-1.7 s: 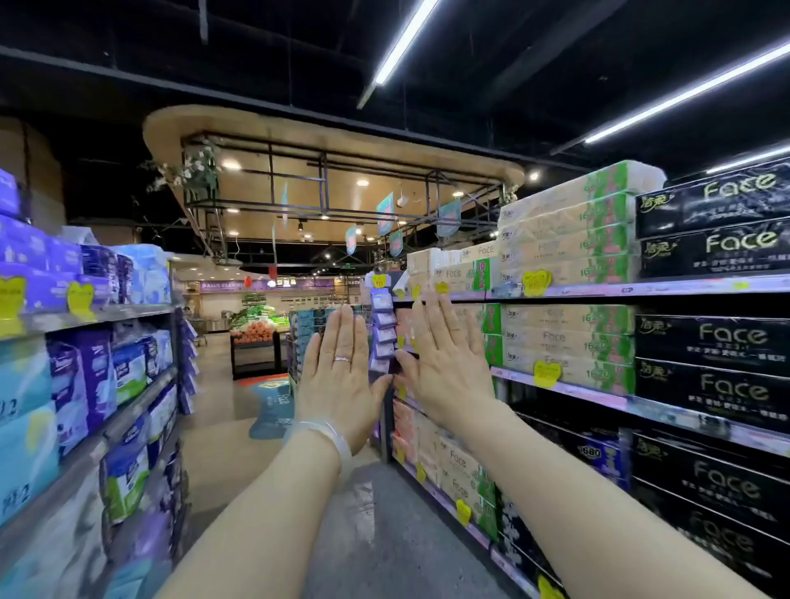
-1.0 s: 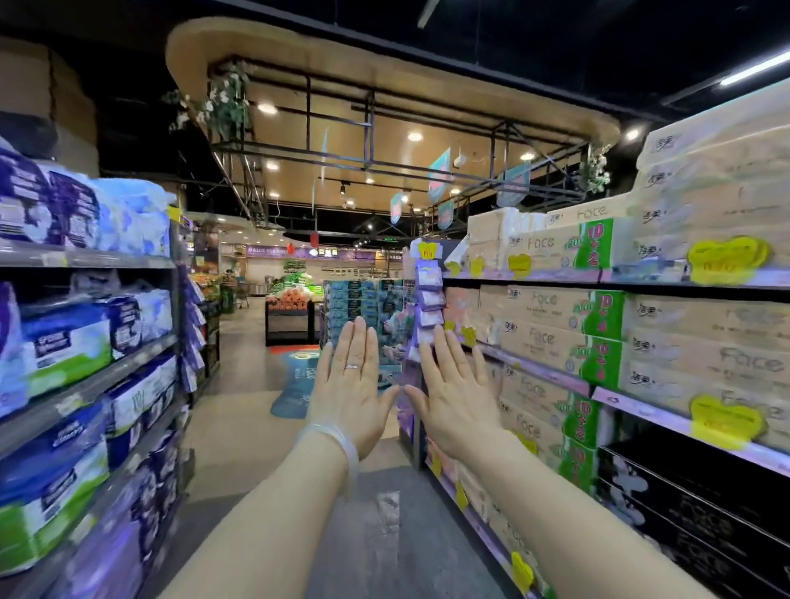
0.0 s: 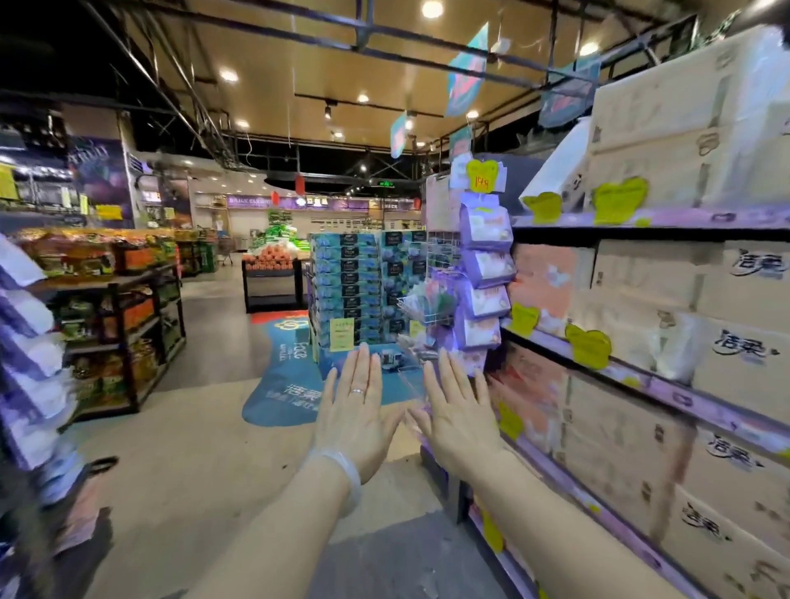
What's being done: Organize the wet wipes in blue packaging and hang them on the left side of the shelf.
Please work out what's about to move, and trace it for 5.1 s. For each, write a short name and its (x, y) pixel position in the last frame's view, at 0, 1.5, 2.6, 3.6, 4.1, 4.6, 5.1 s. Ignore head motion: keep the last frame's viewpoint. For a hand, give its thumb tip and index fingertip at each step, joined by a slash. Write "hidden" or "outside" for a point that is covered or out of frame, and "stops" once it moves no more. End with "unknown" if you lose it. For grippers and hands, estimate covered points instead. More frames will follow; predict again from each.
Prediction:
blue-green wet wipes pack: hidden (423, 299) (428, 281) (429, 285) (420, 280) (424, 277) (425, 270)
blue-green wet wipes pack: hidden (439, 303) (439, 303) (439, 292) (424, 285) (421, 280) (419, 272)
left hand: (403, 399)/(373, 346) (412, 295)/(416, 285) (421, 283)/(434, 277) (430, 281)/(433, 285) (422, 270)/(432, 279) (421, 281)/(430, 280) (422, 273)/(428, 271)
right hand: (411, 402)/(427, 355) (420, 302)/(431, 291) (434, 273)/(436, 270) (443, 290)/(448, 288) (433, 276)/(436, 277) (429, 269)/(439, 268) (426, 265)/(429, 266)

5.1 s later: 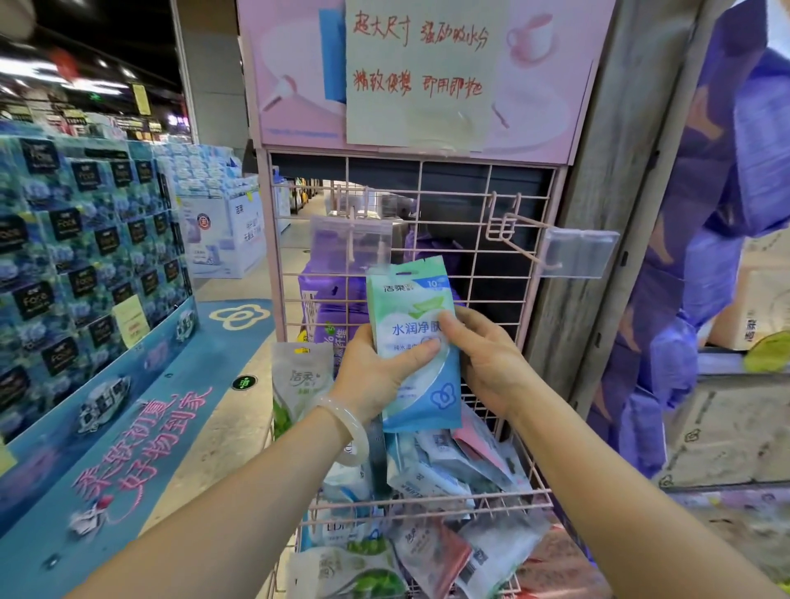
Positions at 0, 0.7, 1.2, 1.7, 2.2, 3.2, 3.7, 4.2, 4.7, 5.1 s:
blue-green wet wipes pack: (420, 333) (245, 385) (254, 397) (266, 361) (347, 344) (299, 331) (257, 354) (293, 361) (279, 376) (274, 395)
blue-green wet wipes pack: (416, 352) (248, 395) (253, 402) (270, 371) (348, 350) (309, 343) (259, 360) (290, 371) (276, 382) (267, 401)
white wipes pack with green leaves: (301, 385) (316, 372) (319, 377) (387, 328) (468, 319) (484, 384) (475, 368) stops
pale teal wet wipes pack: (302, 444) (302, 444) (302, 444) (302, 444) (302, 444) (302, 444) (302, 444) (400, 348) (365, 358) (301, 379)
left hand: (434, 350)/(421, 330) (270, 397)/(252, 373) (278, 405)/(262, 385) (292, 368)/(275, 349) (367, 356)/(348, 333) (326, 338)/(308, 322) (282, 350)/(264, 338) (314, 365)/(296, 348) (298, 378)/(287, 362) (290, 382)/(284, 372)
right hand: (439, 314)/(427, 312) (328, 344)/(333, 348) (326, 351)/(327, 359) (434, 316)/(426, 309) (519, 309)/(512, 305) (453, 339)/(464, 321) (336, 400)/(347, 411) (466, 311)/(457, 315) (424, 311)/(418, 315) (357, 324)/(354, 337)

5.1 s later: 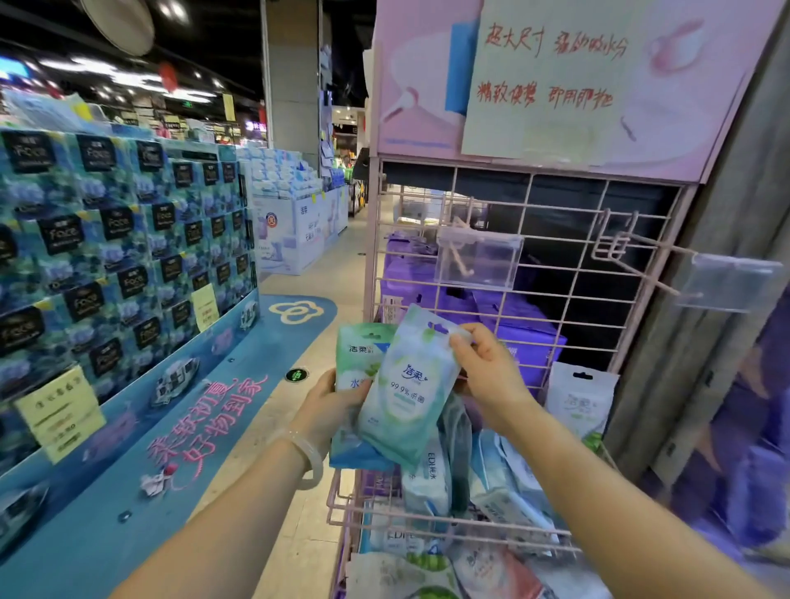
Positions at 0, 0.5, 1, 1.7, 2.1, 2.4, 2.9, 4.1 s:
blue-green wet wipes pack: (358, 395) (382, 393) (384, 409) hidden hidden hidden hidden hidden
blue-green wet wipes pack: (360, 401) (380, 397) (387, 413) (424, 413) stops
pale teal wet wipes pack: (411, 387) (425, 382) (444, 370) (470, 360) (523, 359) (569, 379) (537, 362) (394, 402)
bunch of pastel wipes packs: (552, 470) (552, 470) (552, 470) (552, 470) (552, 470) (552, 470) (552, 470) (551, 491)
left hand: (375, 385)/(367, 374) (374, 378)/(380, 377) (366, 392)/(372, 390) (454, 373)/(444, 358) (501, 383)/(493, 370) (552, 435)/(545, 375) (540, 417)/(512, 360) (374, 396)/(370, 405)
right hand: (447, 335)/(446, 347) (469, 335)/(466, 347) (490, 331)/(485, 341) (491, 351)/(494, 334) (520, 368)/(525, 365) (563, 361)/(520, 365) (554, 366)/(524, 351) (481, 433)/(498, 411)

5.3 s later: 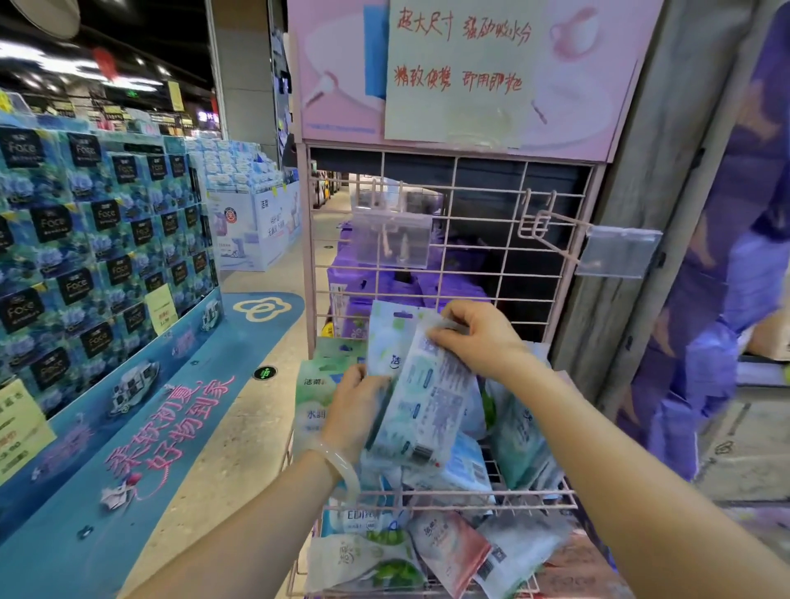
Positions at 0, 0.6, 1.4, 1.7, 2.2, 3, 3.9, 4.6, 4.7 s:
pale teal wet wipes pack: (389, 352) (430, 444) (395, 363) (334, 363) (332, 368) (337, 368) (315, 358) (287, 375) (287, 378)
pale teal wet wipes pack: (426, 393) (451, 367) (407, 376) (349, 375) (344, 380) (349, 380) (326, 368) (299, 384) (297, 390)
pink wet wipes pack: hidden hidden hidden (451, 386) (471, 365) (512, 426) (503, 411) stops
blue EDI wipes pack: (386, 457) (386, 457) (386, 457) (386, 457) (386, 457) (386, 457) (386, 457) (387, 434) (391, 432)
blue EDI wipes pack: (459, 469) (459, 469) (459, 469) (459, 469) (459, 469) (459, 469) (459, 469) (469, 452) (470, 453)
left hand: (387, 376)/(388, 375) (423, 358)/(449, 378) (415, 379)/(397, 358) (356, 370)/(336, 356) (353, 376)/(338, 361) (357, 374)/(340, 360) (335, 361)/(323, 345) (309, 381)/(296, 362) (308, 387)/(297, 367)
right hand: (427, 330)/(446, 338) (459, 299)/(460, 298) (431, 362)/(429, 352) (455, 372)/(475, 342) (468, 352)/(489, 346) (526, 376)/(525, 372) (421, 435)/(426, 403) (381, 442)/(400, 394) (392, 436)/(406, 393)

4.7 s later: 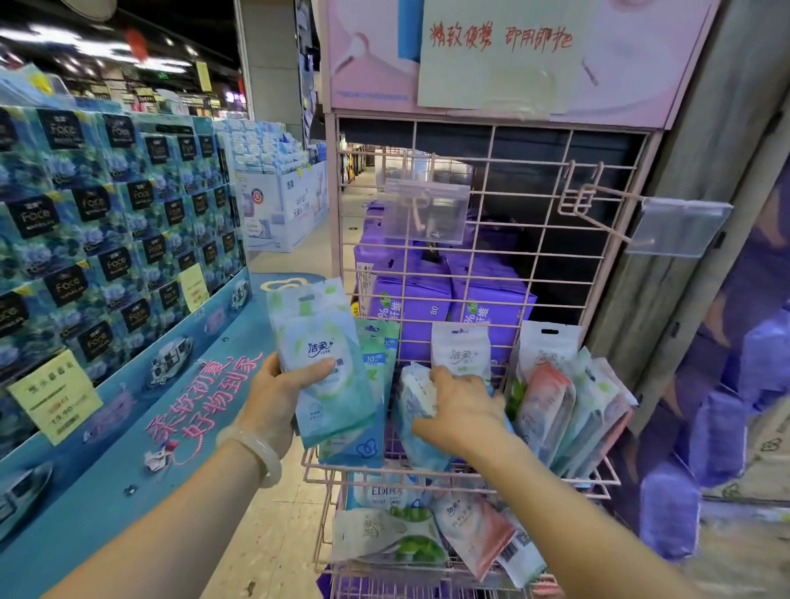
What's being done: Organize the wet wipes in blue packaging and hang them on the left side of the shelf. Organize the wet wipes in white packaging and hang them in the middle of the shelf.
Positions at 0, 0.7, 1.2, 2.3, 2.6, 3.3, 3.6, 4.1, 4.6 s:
pale teal wet wipes pack: (315, 356) (352, 376) (364, 384) (360, 389) hidden hidden hidden hidden hidden
pale teal wet wipes pack: (325, 368) (359, 385) (363, 393) (360, 395) (346, 394) stops
blue EDI wipes pack: (420, 414) (452, 389) (453, 398) (443, 397) (451, 399) (437, 396) (429, 451) outside (360, 597)
blue EDI wipes pack: (499, 438) (501, 450) (508, 459) (476, 443) (488, 434) (520, 410) (523, 421) (450, 449) (450, 449)
left hand: (335, 365)/(324, 345) (368, 382)/(356, 359) (368, 395)/(357, 366) (395, 380)/(360, 335) (396, 348)/(448, 389) (420, 396)/(416, 371) (407, 441)/(412, 412) (400, 589)/(397, 560) (356, 594)/(347, 572)
right hand: (418, 418)/(433, 375) (457, 404)/(486, 397) (455, 406)/(484, 389) (441, 407)/(464, 378) (478, 420)/(477, 370) (473, 431)/(494, 365) (513, 427)/(510, 403) (474, 579)/(476, 595) (435, 588)/outside

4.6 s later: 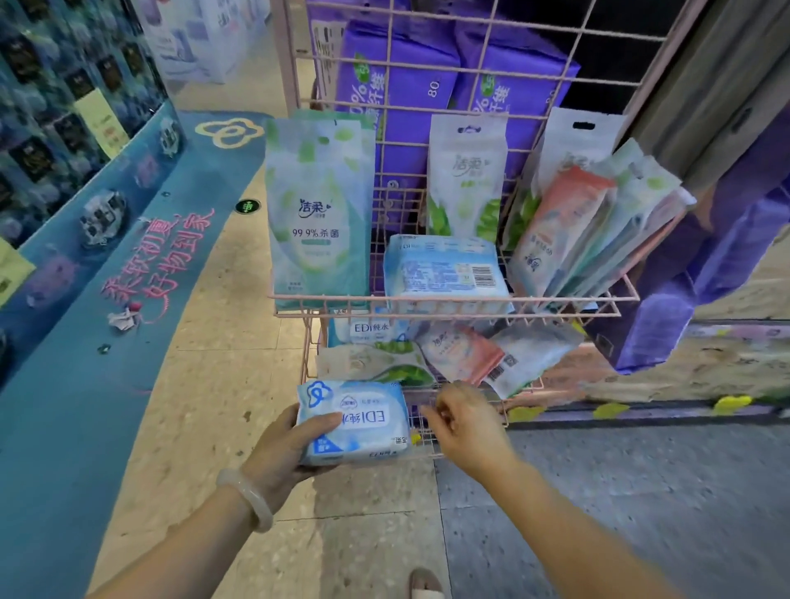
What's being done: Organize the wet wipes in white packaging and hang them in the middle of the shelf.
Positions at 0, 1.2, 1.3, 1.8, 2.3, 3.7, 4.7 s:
blue EDI wipes pack: (354, 421) (388, 359) (388, 372) (407, 356) stops
blue EDI wipes pack: (447, 278) (447, 278) (447, 278) (447, 278) (447, 278) (477, 237) (426, 335)
white wipes pack with green leaves: (374, 363) (444, 353) (413, 356) (370, 404) (429, 367) (610, 115) (472, 135)
white wipes pack with green leaves: (465, 179) (465, 179) (465, 179) (465, 179) (465, 179) (465, 179) (480, 213)
left hand: (349, 418)/(336, 401) (386, 351)/(374, 345) (394, 361)/(367, 340) (377, 403)/(386, 386) (411, 375)/(420, 354) (468, 260)/(453, 193) (441, 372)/(414, 287)
right hand: (427, 406)/(442, 417) (467, 371)/(469, 379) (454, 378)/(459, 386) (404, 393)/(417, 363) (451, 380)/(446, 363) (588, 167)/(616, 155) (455, 231)/(471, 191)

